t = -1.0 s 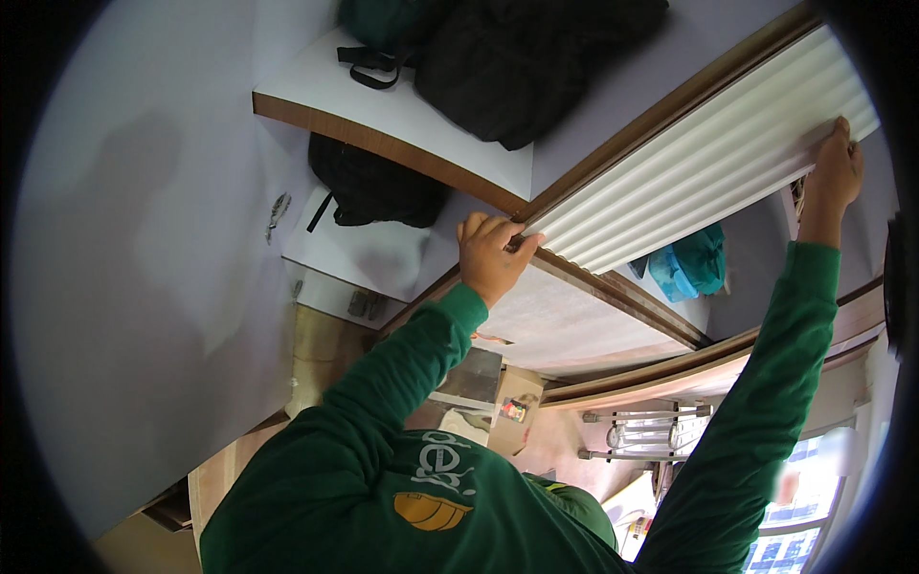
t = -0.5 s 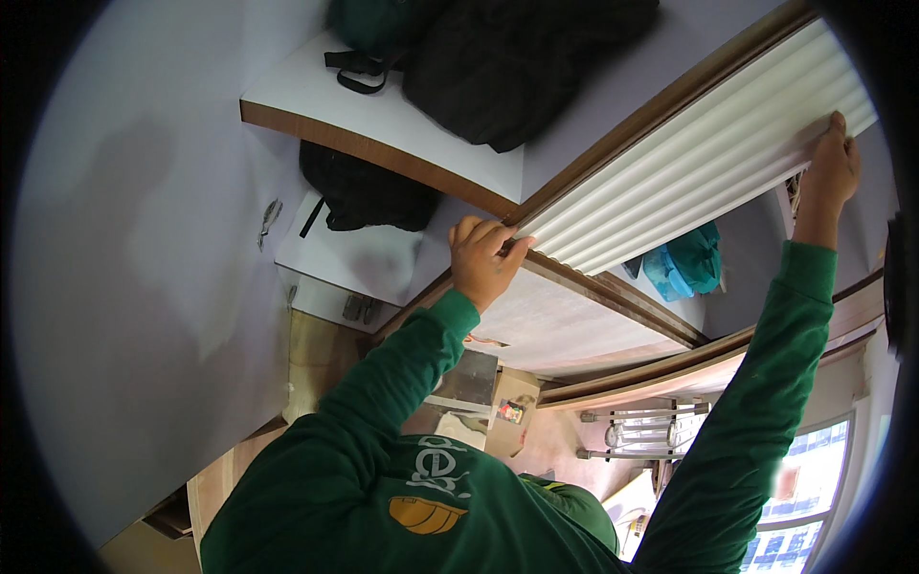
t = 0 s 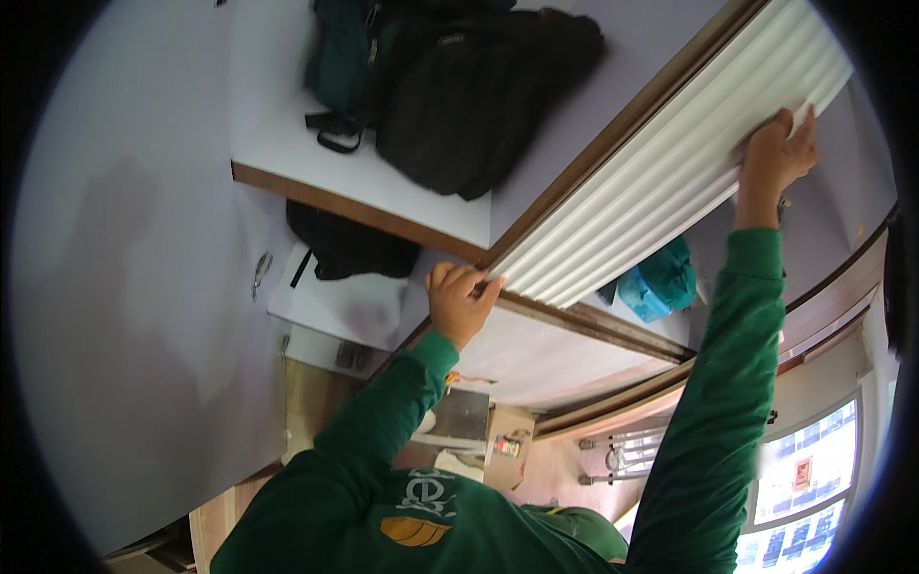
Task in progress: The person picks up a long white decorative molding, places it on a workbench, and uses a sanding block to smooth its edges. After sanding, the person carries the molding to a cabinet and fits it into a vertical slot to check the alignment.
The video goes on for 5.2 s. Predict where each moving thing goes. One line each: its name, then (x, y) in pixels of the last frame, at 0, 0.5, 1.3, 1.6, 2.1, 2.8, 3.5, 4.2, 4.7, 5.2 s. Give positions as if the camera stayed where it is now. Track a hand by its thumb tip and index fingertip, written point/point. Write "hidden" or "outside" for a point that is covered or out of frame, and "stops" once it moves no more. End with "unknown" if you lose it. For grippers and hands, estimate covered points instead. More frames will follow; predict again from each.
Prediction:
long white fluted molding panel: (740, 100) (741, 83) (735, 93) (736, 92) (743, 92) (749, 94) (753, 114) (751, 90) (760, 92) (755, 99)
left hand: (500, 281)/(485, 277) (492, 285)/(476, 279) (491, 283)/(477, 278) (503, 276)/(491, 255) (614, 179)/(605, 141) (618, 178)/(614, 148) (723, 62)/(717, 18) unknown
right hand: (783, 111)/(801, 107) (727, 82)/(792, 81) (715, 81)/(782, 72) (711, 83)/(779, 69) (713, 87)/(779, 72) (727, 83)/(789, 78) (720, 94)/(788, 83) (713, 90)/(778, 80) (716, 98)/(783, 84) unknown

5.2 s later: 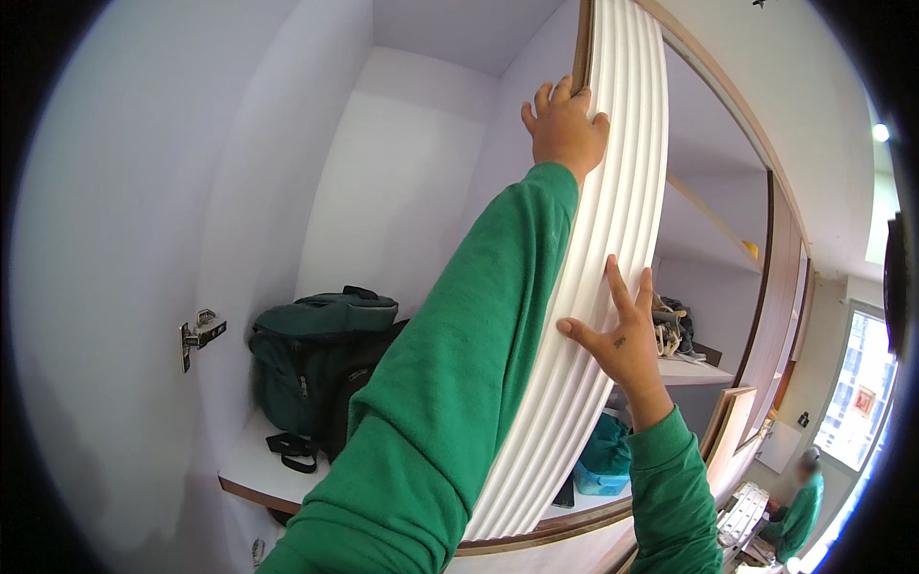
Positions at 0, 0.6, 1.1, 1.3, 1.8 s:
left hand: (600, 117)/(581, 95) (594, 123)/(581, 114) stops

